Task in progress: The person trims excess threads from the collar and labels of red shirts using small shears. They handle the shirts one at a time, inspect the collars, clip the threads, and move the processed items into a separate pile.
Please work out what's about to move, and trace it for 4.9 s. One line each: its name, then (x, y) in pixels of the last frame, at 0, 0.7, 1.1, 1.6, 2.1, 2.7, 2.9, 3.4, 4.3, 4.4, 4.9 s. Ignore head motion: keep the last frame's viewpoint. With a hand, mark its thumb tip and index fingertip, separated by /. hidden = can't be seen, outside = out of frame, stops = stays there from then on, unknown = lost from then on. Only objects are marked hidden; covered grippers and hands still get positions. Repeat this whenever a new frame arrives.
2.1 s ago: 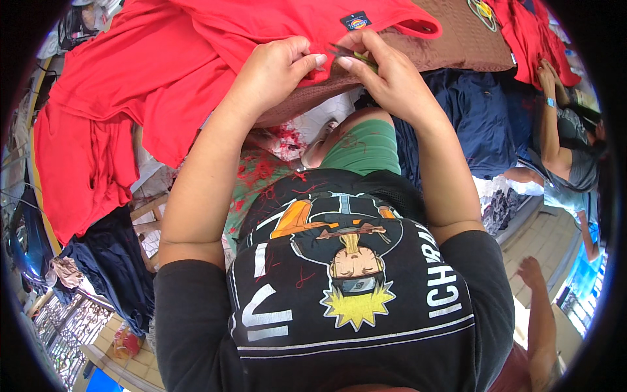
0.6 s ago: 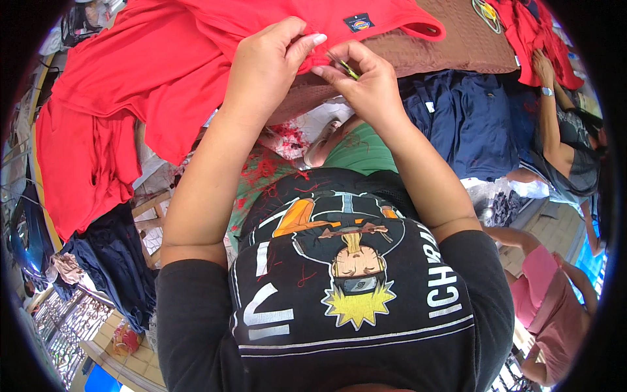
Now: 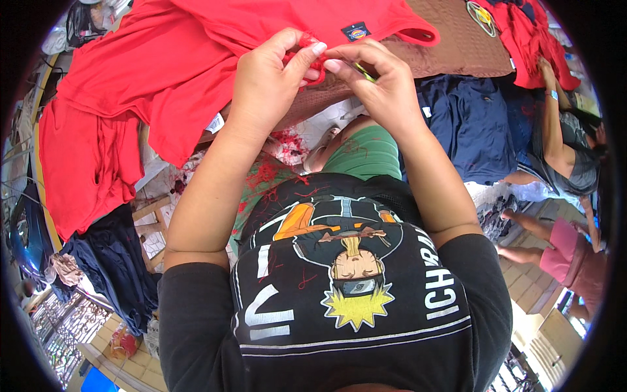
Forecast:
red shirt with dark label: (266, 22) (270, 27) (270, 29) (276, 21) (286, 5) (262, 14) (256, 30) (262, 31) (269, 8) (269, 12) (262, 15)
small yellow-green thread shears: (363, 72) (362, 75) (374, 73) (351, 78) (355, 81) (393, 56) (425, 46) (348, 83) (382, 64) (380, 68) (365, 50)
left hand: (320, 46)/(316, 48) (327, 78)/(327, 71) (321, 73)/(322, 70) (322, 71)/(323, 70) (318, 65)/(319, 64) (395, 296)/(446, 262) outside (292, 110)/(295, 71) (296, 38)/(292, 33) (304, 40)/(306, 41) (314, 44)/(313, 47)
right hand: (330, 69)/(333, 52) (340, 75)/(343, 70) (362, 80)/(361, 67) (345, 86)/(344, 75) (349, 88)/(350, 76) (379, 62)/(380, 46) (421, 53)/(423, 41) (350, 94)/(333, 72) (356, 69)/(359, 59) (356, 75)/(357, 62) (355, 60)/(351, 46)

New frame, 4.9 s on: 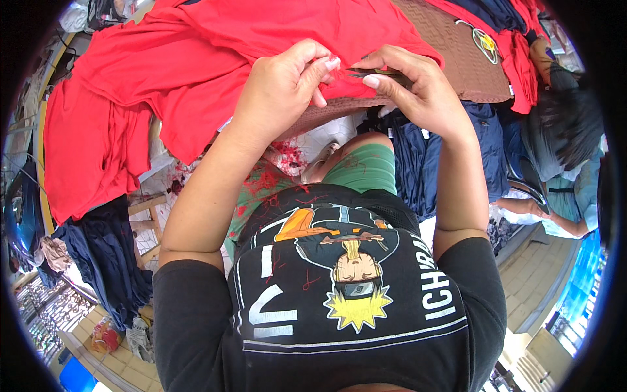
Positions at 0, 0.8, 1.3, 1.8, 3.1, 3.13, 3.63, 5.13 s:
red shirt with dark label: (289, 29) (286, 33) (283, 57) (278, 28) (271, 41) (272, 40) (270, 30) (265, 25)
small yellow-green thread shears: (377, 73) (375, 82) (427, 62) (362, 68) (398, 25) (398, 25) (371, 51) (351, 67)
left hand: (334, 63)/(331, 65) (330, 73)/(331, 73) (296, 134)/(283, 109) (333, 98)/(307, 51) (313, 73)/(322, 65) (314, 73)/(322, 64) (301, 55)/(305, 51) (301, 55)/(299, 55)
right hand: (368, 82)/(365, 68) (362, 91)/(360, 78) (408, 62)/(409, 48) (343, 75)/(337, 58) (366, 21)/(367, 28) (366, 23)/(365, 28) (331, 58)/(333, 54) (340, 77)/(345, 59)

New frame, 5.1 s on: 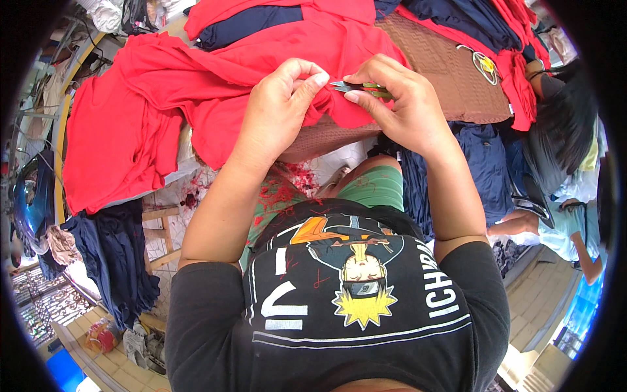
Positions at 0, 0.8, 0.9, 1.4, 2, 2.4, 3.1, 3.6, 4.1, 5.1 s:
red shirt with dark label: (294, 51) (288, 75) (288, 78) (286, 75) (295, 67) (295, 69) (300, 59) (309, 6) (325, 67) (322, 73)
small yellow-green thread shears: (362, 89) (391, 94) (391, 98) (398, 98) (393, 90) (374, 106) (455, 89) (527, 6) (498, 62) (375, 115)
left hand: (322, 78)/(320, 78) (316, 148)/(318, 135) (319, 163)/(316, 147) (339, 147)/(333, 130) (336, 112)/(338, 99) (341, 118)/(340, 104) (262, 53)/(271, 30) outside (254, 84)/(258, 75) (322, 111)/(328, 108)
right hand: (353, 97)/(357, 82) (367, 98)/(361, 93) (367, 109)/(359, 103) (369, 103)/(369, 93) (383, 104)/(386, 83) (368, 117)/(368, 97) (417, 73)/(418, 63) outside (480, 59)/(476, 46) (361, 114)/(363, 107)

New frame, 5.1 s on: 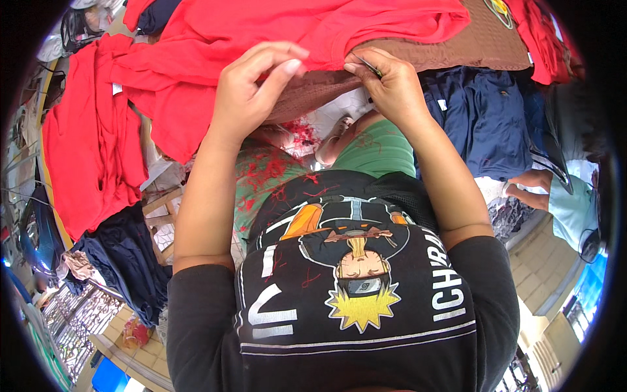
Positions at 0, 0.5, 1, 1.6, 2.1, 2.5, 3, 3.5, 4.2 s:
red shirt with dark label: (284, 24) (287, 28) (291, 27) (272, 30) (263, 31) (255, 31) (271, 33) (277, 34) (281, 31)
small yellow-green thread shears: (368, 67) (372, 71) (373, 59) (361, 61) (358, 60) (348, 63) (355, 72) (353, 78) (364, 62)
left hand: (294, 73)/(302, 68) (318, 69)/(318, 61) (336, 68)/(336, 60) (330, 51)/(326, 51) (325, 44)/(327, 46) (324, 39)/(324, 38) (300, 77)/(300, 63) (312, 69)/(311, 67) (273, 82)/(272, 107)
right hand: (350, 68)/(350, 58) (353, 69)/(353, 60) (355, 64)/(355, 54) (357, 68)/(363, 55) (356, 65)/(360, 53) (347, 70)/(350, 56) (344, 82)/(342, 58) (349, 83)/(341, 64) (358, 74)/(362, 55)

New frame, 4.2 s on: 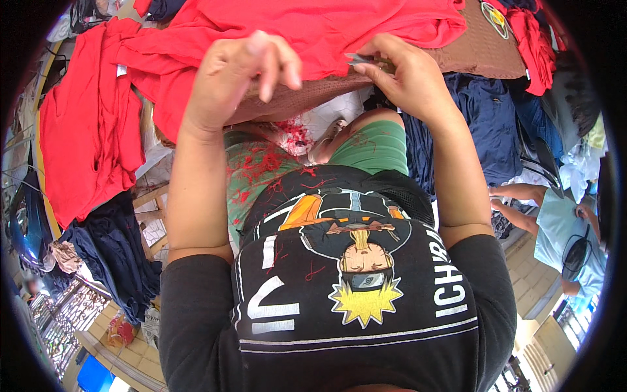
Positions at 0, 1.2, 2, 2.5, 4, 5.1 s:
red shirt with dark label: (294, 24) (290, 32) (285, 41) (286, 42) (292, 27) (292, 27)
small yellow-green thread shears: (367, 61) (363, 78) (355, 68) (314, 89) (371, 63) (363, 66)
left hand: (287, 67)/(282, 91) (297, 95)/(289, 88) (296, 100)/(291, 89) (305, 105)/(303, 99) (315, 62)/(312, 61) (326, 68)/(324, 64)
right hand: (360, 72)/(366, 54) (358, 84)/(352, 66) (347, 77)/(352, 56) (332, 94)/(329, 80) (350, 67)/(354, 54) (349, 73)/(355, 57)

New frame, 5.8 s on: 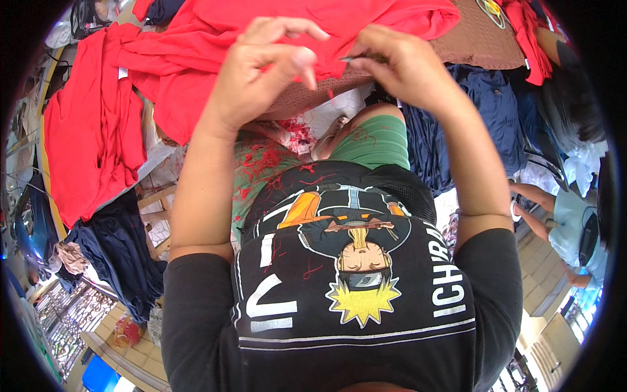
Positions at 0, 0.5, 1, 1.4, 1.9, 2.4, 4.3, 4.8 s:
red shirt with dark label: (294, 15) (283, 21) outside (280, 9) (282, 7) (283, 9) outside outside
small yellow-green thread shears: (361, 60) (376, 55) (387, 14) (381, 20) (355, 46) (358, 50) (464, 16) (459, 19)
left hand: (315, 57)/(309, 69) (331, 92)/(322, 63) (290, 36)/(298, 12) (310, 50)/(320, 32) (302, 32)/(312, 30) (317, 49)/(315, 41) (288, 13)/outside outside
right hand: (359, 64)/(358, 49) (374, 56)/(357, 37) (351, 11)/outside (345, 14)/(340, 2) (344, 48)/(336, 27) (342, 62)/(345, 32) (443, 1)/(461, 1) (443, 8)/(449, 2)

